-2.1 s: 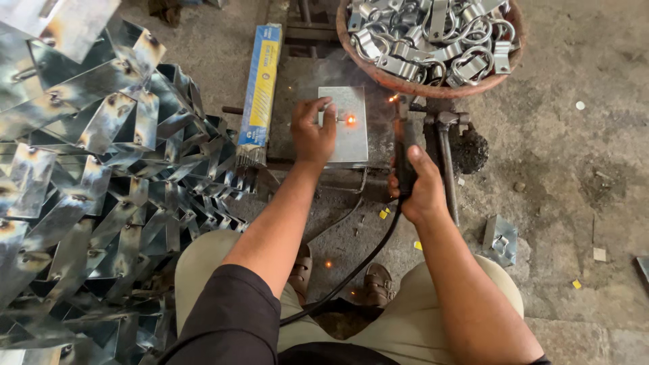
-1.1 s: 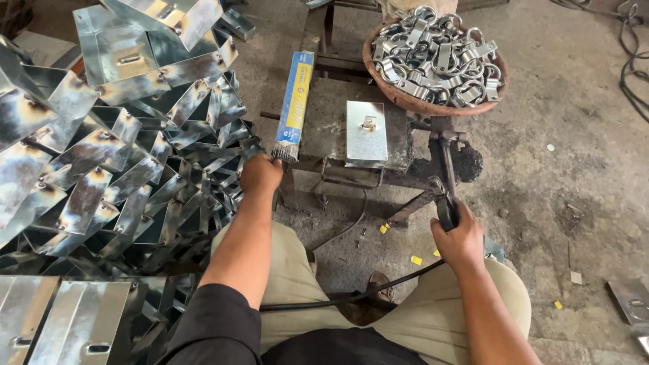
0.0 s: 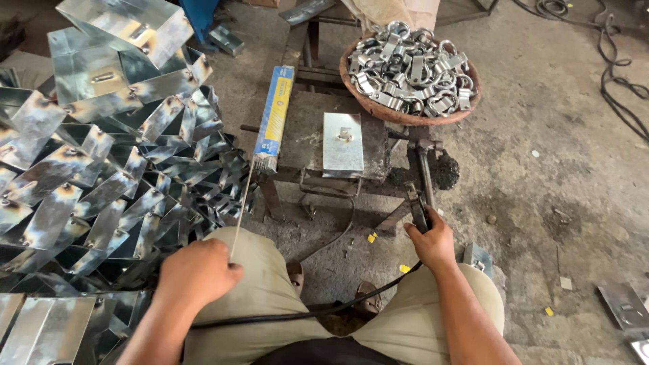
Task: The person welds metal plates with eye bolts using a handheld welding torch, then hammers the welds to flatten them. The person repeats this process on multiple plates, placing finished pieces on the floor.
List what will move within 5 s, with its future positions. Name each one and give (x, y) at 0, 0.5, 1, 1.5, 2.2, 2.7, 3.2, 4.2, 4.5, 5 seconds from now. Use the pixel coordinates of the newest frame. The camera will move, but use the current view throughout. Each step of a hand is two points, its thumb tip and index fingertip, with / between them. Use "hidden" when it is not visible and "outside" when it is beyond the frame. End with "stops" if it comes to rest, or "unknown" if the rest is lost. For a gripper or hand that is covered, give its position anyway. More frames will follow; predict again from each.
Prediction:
black welding torch (electrode holder): (418, 213) (416, 212) (421, 214) (418, 214) (414, 223) (512, 248) (498, 231) (466, 224) (459, 223) (461, 223)
box-shaped metal plate with eye bolt: (343, 143) (343, 143) (343, 143) (343, 143) (343, 143) (349, 142) (345, 131) (341, 153) stops
long welding electrode rod: (241, 211) (277, 252) (359, 206) (336, 222) (386, 149) (535, 203) (504, 155) (425, 165) (412, 167) (414, 167)
left hand: (236, 265)/(218, 262) (263, 154)/(267, 160) (373, 202)/(370, 201) (376, 212)/(374, 210) (346, 130)/(336, 124) (379, 174)/(329, 146) (306, 151)/(334, 149) (308, 175)/(308, 129) (305, 175)/(304, 133) (305, 175)/(302, 136)
right hand: (407, 226)/(424, 208) (406, 224)/(420, 209) (412, 229)/(414, 221) (408, 229)/(412, 222) (424, 227)/(409, 215) (527, 228)/(516, 235) (507, 227)/(495, 227) (443, 233)/(464, 225) (436, 234)/(457, 221) (440, 233)/(457, 219)

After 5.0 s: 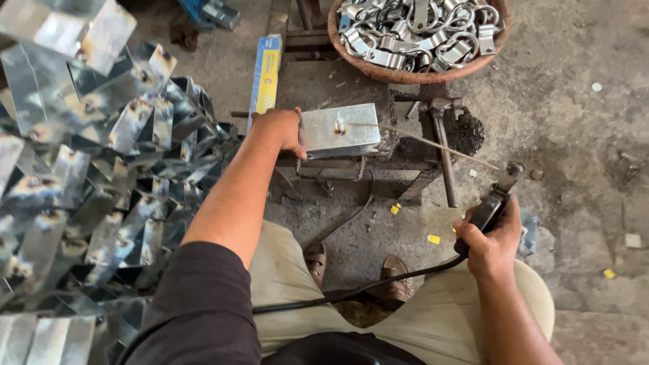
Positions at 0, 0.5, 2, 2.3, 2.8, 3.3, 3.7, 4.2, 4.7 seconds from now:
black welding torch (electrode holder): (488, 210) (484, 205) (486, 201) (489, 201) (478, 205) (491, 211) (471, 212) (477, 207) (477, 208)
long welding electrode rod: (426, 142) (439, 145) (441, 141) (445, 137) (411, 138) (432, 130) (415, 149) (416, 144) (416, 143)
left hand: (301, 162)/(296, 114) (296, 158)/(290, 110) (296, 157)/(293, 125) (296, 157)/(295, 129) (297, 157)/(289, 112) (297, 158)/(287, 123) (299, 160)/(288, 113) (298, 160)/(288, 122) (300, 158)/(290, 123)
right hand: (461, 223)/(484, 204) (459, 218)/(478, 196) (464, 213)/(481, 190) (467, 212)/(483, 189) (450, 222)/(474, 197) (457, 221)/(488, 200) (436, 229)/(467, 206) (452, 219)/(473, 197) (453, 221)/(472, 199)

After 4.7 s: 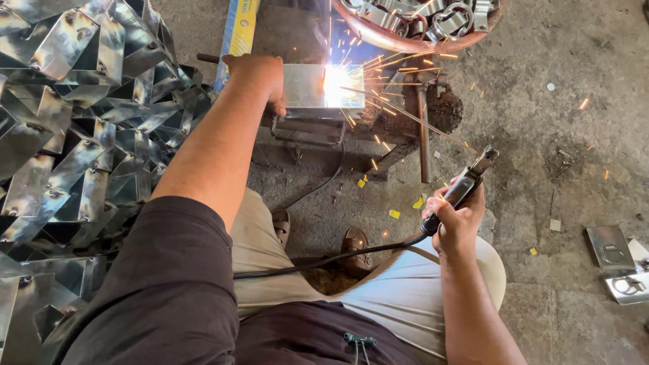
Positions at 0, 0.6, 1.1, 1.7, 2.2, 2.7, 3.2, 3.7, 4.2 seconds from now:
black welding torch (electrode holder): (459, 190) (459, 188) (473, 202) (201, 201) (193, 205) (187, 208) (184, 198) (181, 201) (191, 198)
long welding electrode rod: (411, 117) (413, 117) (469, 102) (290, 122) (293, 128) stops
left hand: (279, 114)/(271, 73) (279, 116)/(269, 75) (320, 150)/(294, 136) unknown
right hand: (435, 200)/(456, 180) (439, 198)/(456, 181) (472, 203)/(484, 179) (235, 227)/(245, 170) (229, 232)/(250, 182) (225, 233)/(243, 179) (226, 226)/(239, 172) (223, 231)/(238, 172) (228, 227)/(244, 171)

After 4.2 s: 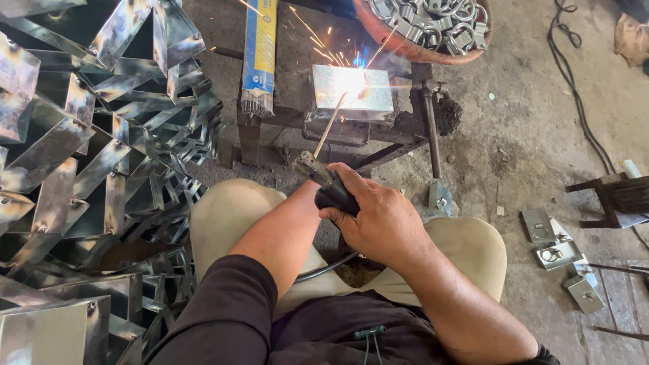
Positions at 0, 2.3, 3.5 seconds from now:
black welding torch (electrode holder): (329, 185) (504, 270) (504, 270)
box-shaped metal plate with eye bolt: (352, 91) hidden (453, 227)
long welding electrode rod: (330, 124) (438, 203) hidden
right hand: (320, 213)/(331, 163) (478, 287)/(471, 292) (525, 290)/(520, 288)

